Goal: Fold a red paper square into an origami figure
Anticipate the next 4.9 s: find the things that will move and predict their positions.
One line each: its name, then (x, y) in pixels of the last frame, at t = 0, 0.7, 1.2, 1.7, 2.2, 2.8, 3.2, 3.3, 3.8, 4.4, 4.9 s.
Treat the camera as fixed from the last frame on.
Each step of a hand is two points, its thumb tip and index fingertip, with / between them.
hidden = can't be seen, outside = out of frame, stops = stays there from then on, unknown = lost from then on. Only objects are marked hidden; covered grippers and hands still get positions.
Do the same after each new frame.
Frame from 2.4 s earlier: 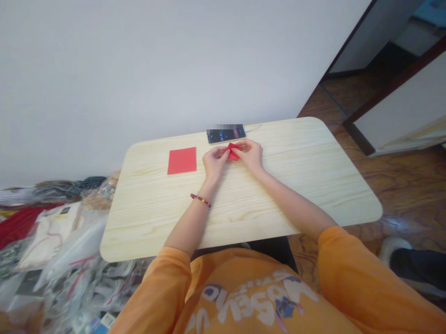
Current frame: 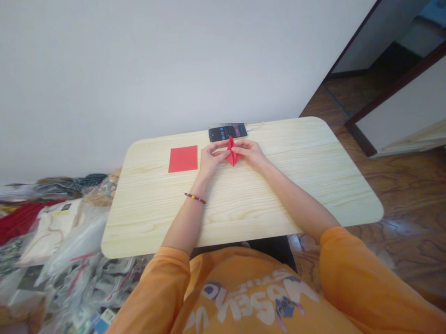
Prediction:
left hand: (232, 151)/(229, 142) (238, 155)/(231, 144) (238, 157)/(231, 145) stops

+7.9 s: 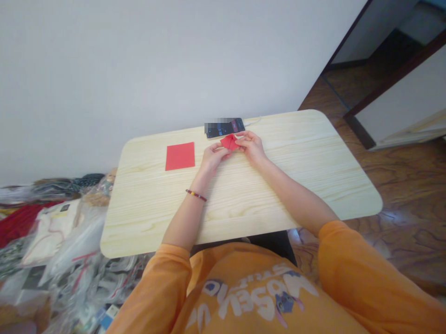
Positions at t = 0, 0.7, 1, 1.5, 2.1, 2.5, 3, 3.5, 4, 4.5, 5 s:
red folded origami paper: (229, 143) (226, 146) (226, 149) (229, 151) stops
left hand: (232, 150)/(228, 145) (230, 145)/(226, 142) (232, 147)/(225, 139) (234, 148)/(230, 148) (237, 153)/(230, 144) (238, 154)/(230, 145) (237, 154)/(230, 147) (238, 154)/(231, 148) (239, 151)/(233, 151) stops
right hand: (234, 142)/(237, 137) (231, 145)/(234, 139) (231, 148)/(232, 142) (227, 146)/(229, 142) (229, 142)/(232, 140) (230, 143)/(233, 141) (230, 142)/(231, 143) (230, 142)/(231, 144) (231, 142)/(231, 144) (229, 143)/(231, 144) (230, 139)/(235, 144)

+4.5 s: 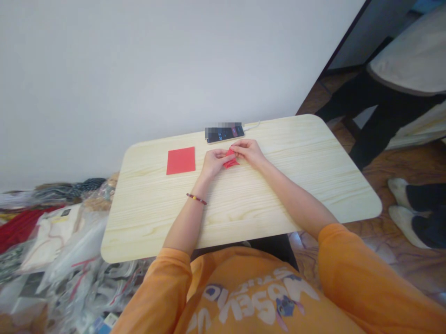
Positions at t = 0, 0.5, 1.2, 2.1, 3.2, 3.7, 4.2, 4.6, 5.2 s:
left hand: (238, 155)/(232, 155) (239, 157)/(233, 156) (239, 157)/(233, 156) (236, 153)/(226, 150) (230, 152)/(222, 149) (229, 154)/(222, 150) (228, 155)/(222, 150) (229, 153)/(221, 149) (230, 152)/(221, 147)

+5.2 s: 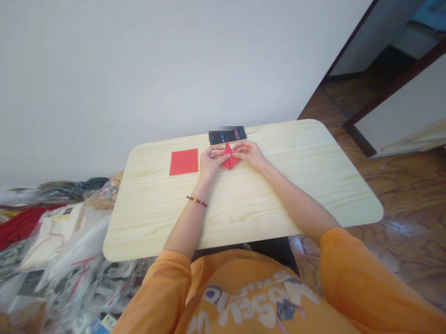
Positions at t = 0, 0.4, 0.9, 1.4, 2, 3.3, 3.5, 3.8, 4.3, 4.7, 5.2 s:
red folded origami paper: (230, 157) (230, 156) (230, 158) (229, 153) (231, 154) (237, 149) (236, 152) (237, 151) (234, 154) (230, 156) (229, 155)
left hand: (233, 154)/(223, 150) (232, 155)/(222, 153) (234, 155)/(226, 150) (229, 148)/(221, 147) (230, 152)/(226, 152) (227, 159)/(225, 152) (230, 156)/(228, 154) (230, 163)/(228, 154) (230, 153)/(228, 150) stops
right hand: (231, 155)/(235, 150) (231, 157)/(233, 149) (231, 157)/(235, 149) (228, 159)/(229, 154) (232, 152)/(234, 148) (242, 142)/(246, 137) (239, 144)/(244, 139) (240, 143)/(245, 138) (237, 147)/(240, 142) (236, 145)/(236, 145) (236, 147)/(235, 148)

